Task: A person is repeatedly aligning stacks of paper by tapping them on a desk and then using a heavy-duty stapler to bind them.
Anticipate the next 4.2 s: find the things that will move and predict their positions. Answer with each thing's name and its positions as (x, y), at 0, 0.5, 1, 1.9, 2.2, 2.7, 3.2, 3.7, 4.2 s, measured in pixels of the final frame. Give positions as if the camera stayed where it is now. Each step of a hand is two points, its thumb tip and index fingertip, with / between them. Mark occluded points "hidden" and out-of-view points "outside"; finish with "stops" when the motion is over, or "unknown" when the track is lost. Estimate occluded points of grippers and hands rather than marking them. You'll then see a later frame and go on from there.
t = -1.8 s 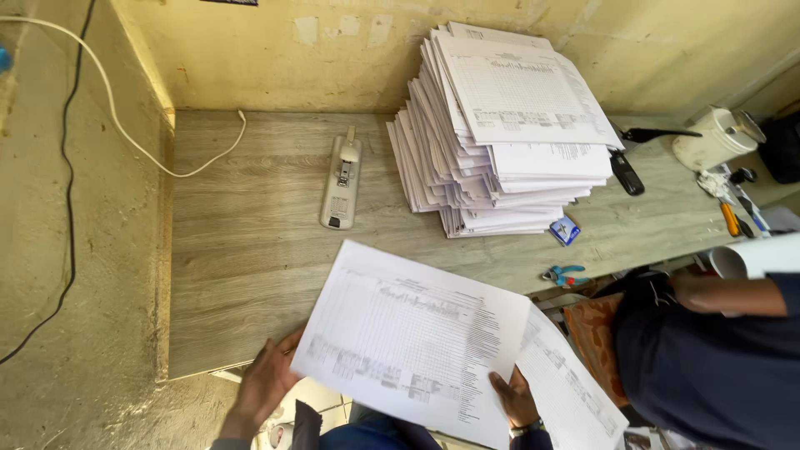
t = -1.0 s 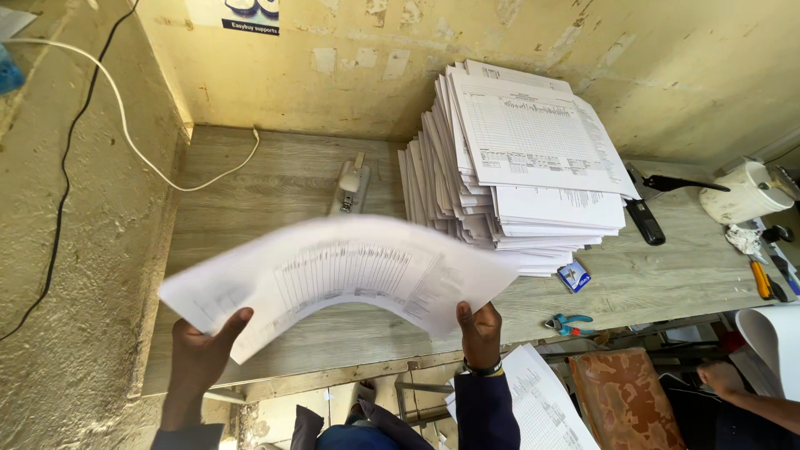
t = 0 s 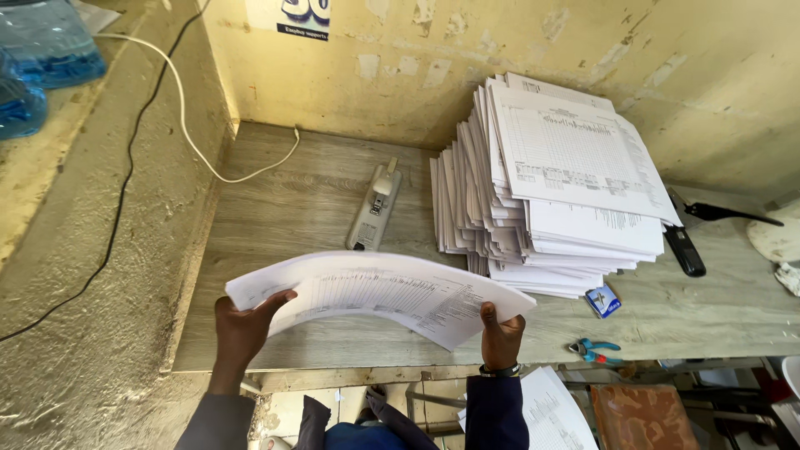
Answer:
sheaf of printed forms: (375, 288) (375, 293) (380, 297) (409, 221) (401, 257) (400, 259) (387, 266) (382, 265) (388, 262)
left hand: (294, 294)/(275, 305) (293, 308)/(248, 323) (354, 287)/(369, 279) (339, 243)/(328, 247) (338, 288)/(328, 284) (340, 259)/(334, 259) (333, 276)/(320, 274) (319, 234)/(296, 253) (331, 253)/(318, 261)
right hand: (488, 307)/(483, 302) (467, 315)/(469, 325) (467, 315)/(467, 325) (480, 276)/(476, 292) (446, 301)/(443, 318) (452, 290)/(445, 298) (447, 294)/(448, 316) (448, 293)/(444, 307) (449, 292)/(445, 308)

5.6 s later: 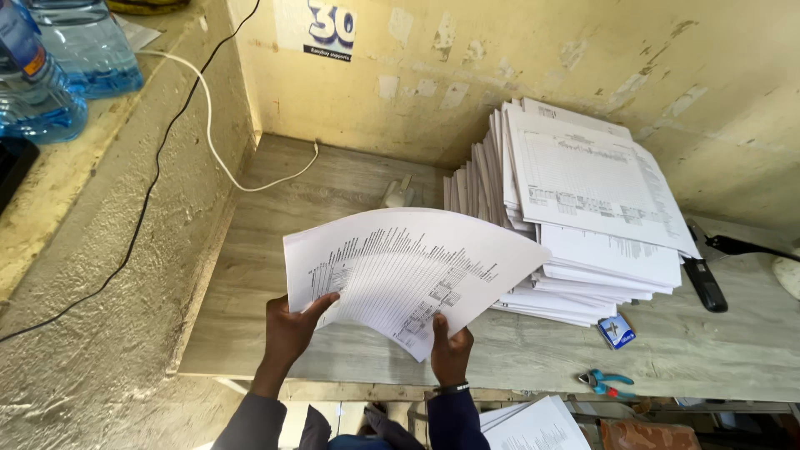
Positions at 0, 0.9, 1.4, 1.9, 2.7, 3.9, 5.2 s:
sheaf of printed forms: (400, 269) (395, 281) (391, 256) (392, 283) (392, 291) (385, 269) (378, 296)
left hand: (336, 298)/(328, 295) (344, 276)/(331, 276) (342, 274)/(326, 275) (341, 261)/(335, 249) (416, 285)/(414, 242) (292, 279)/(281, 271) (303, 296)/(281, 283)
right hand: (438, 316)/(432, 317) (446, 312)/(440, 325) (451, 296)/(443, 299) (437, 312)/(430, 320) (433, 312)/(426, 303) (494, 303)/(492, 291) (467, 316)/(482, 296)

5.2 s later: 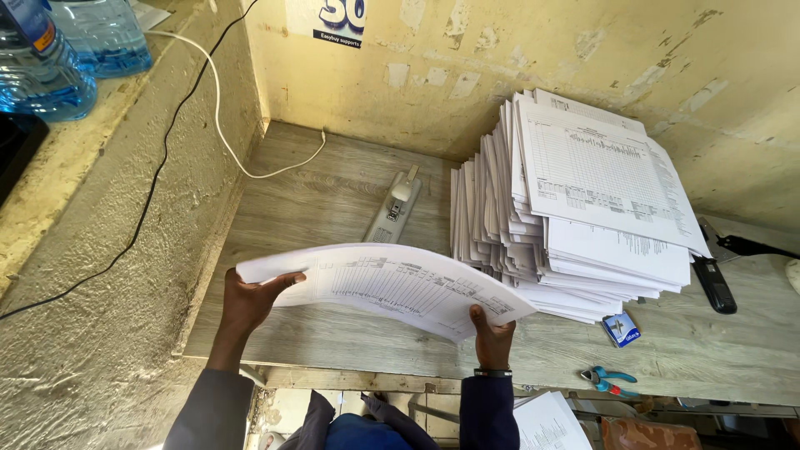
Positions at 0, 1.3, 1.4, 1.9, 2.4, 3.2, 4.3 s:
sheaf of printed forms: (385, 283) (365, 275) (358, 277) (395, 238) (423, 266) (405, 266) (414, 261)
left hand: (311, 280)/(289, 267) (311, 284)/(300, 275) (317, 283)/(294, 276) (332, 261)/(313, 238) (354, 265)/(347, 259) (354, 280)/(338, 274) (361, 258)/(339, 273)
right hand: (473, 307)/(489, 287) (381, 265)/(393, 262) (375, 267)/(376, 261) (478, 251)/(478, 261) (474, 284)/(472, 294) (448, 303)/(452, 292) (461, 289)/(467, 281)

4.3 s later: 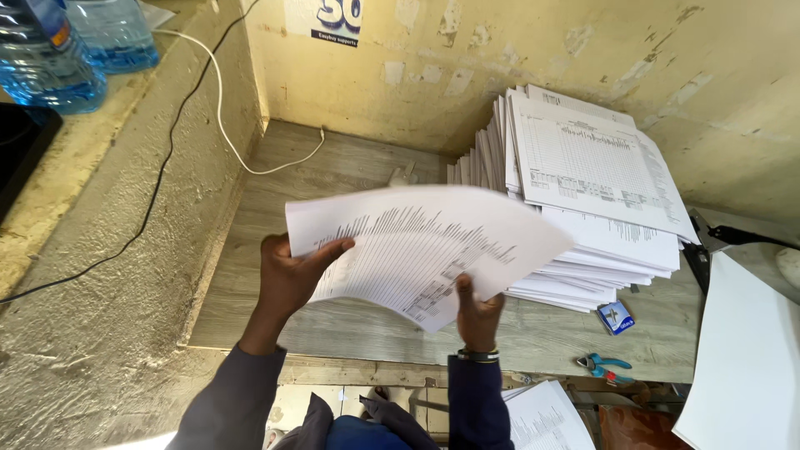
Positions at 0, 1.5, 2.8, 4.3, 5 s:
sheaf of printed forms: (410, 250) (400, 259) (308, 327) (311, 322) (319, 280)
left hand: (359, 244)/(339, 259) (394, 242)/(404, 217) (282, 364)/(241, 407) (278, 379)/(262, 379) (302, 324)/(276, 364)
right hand: (457, 278)/(462, 271) (431, 298)/(438, 278) (300, 276)/(296, 266) (386, 341)/(393, 358) (390, 278)/(384, 277)

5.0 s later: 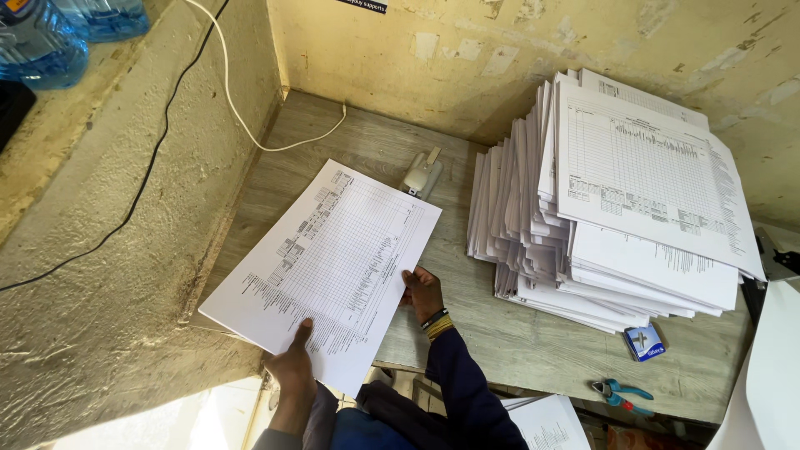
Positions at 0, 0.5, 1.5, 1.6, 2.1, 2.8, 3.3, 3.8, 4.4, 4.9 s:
sheaf of printed forms: (328, 269) (325, 269) (321, 295) (318, 298) (315, 299) (314, 297) (311, 294) stops
grey heavy-duty stapler: (420, 176) (420, 176) (419, 222) (422, 228) (430, 219) stops
left hand: (304, 316)/(278, 350) (306, 315)/(286, 333) (276, 331)/(256, 341) (276, 333)/(249, 352) (278, 339)/(242, 369) (283, 342)/(274, 363) (279, 337)/(258, 362) (280, 337)/(259, 361) (278, 337)/(255, 358) (277, 334)/(249, 359)
right hand: (403, 271)/(397, 270) (434, 231)/(452, 218) (412, 226)/(406, 225) (420, 239)/(418, 223) (434, 284)/(424, 294) (425, 272)/(420, 282) (422, 270)/(418, 279) (423, 269)/(418, 275) (422, 269)/(419, 273) (430, 267)/(424, 281)

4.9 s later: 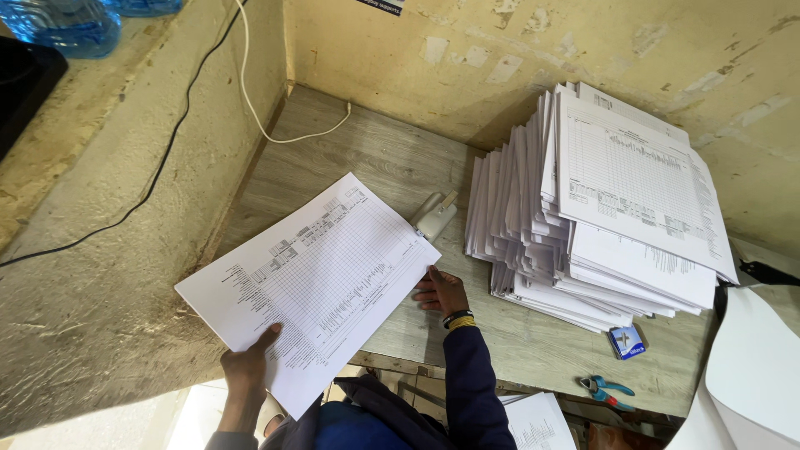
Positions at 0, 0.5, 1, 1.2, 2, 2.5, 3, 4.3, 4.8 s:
sheaf of printed forms: (310, 286) (315, 286) (314, 283) (309, 280) (312, 287) (307, 302) (317, 313) (324, 313) (325, 311)
grey heavy-duty stapler: (435, 219) (435, 219) (436, 214) (434, 210) (430, 227) (418, 211) stops
left hand: (280, 324)/(248, 349) (283, 325)/(265, 332) (284, 320)/(258, 339) (282, 319)/(247, 344) (280, 320)/(262, 338) (266, 338)/(243, 356) (282, 349)/(267, 350) (297, 352)/(279, 358) (295, 350)/(279, 359)
right hand: (430, 265)/(424, 278) (422, 223)/(403, 221) (393, 243)/(380, 253) (382, 244)/(379, 251) (417, 199)/(408, 214) (392, 183)/(397, 210) (429, 233)/(429, 234) (442, 213)/(445, 222) (454, 188)/(450, 196)

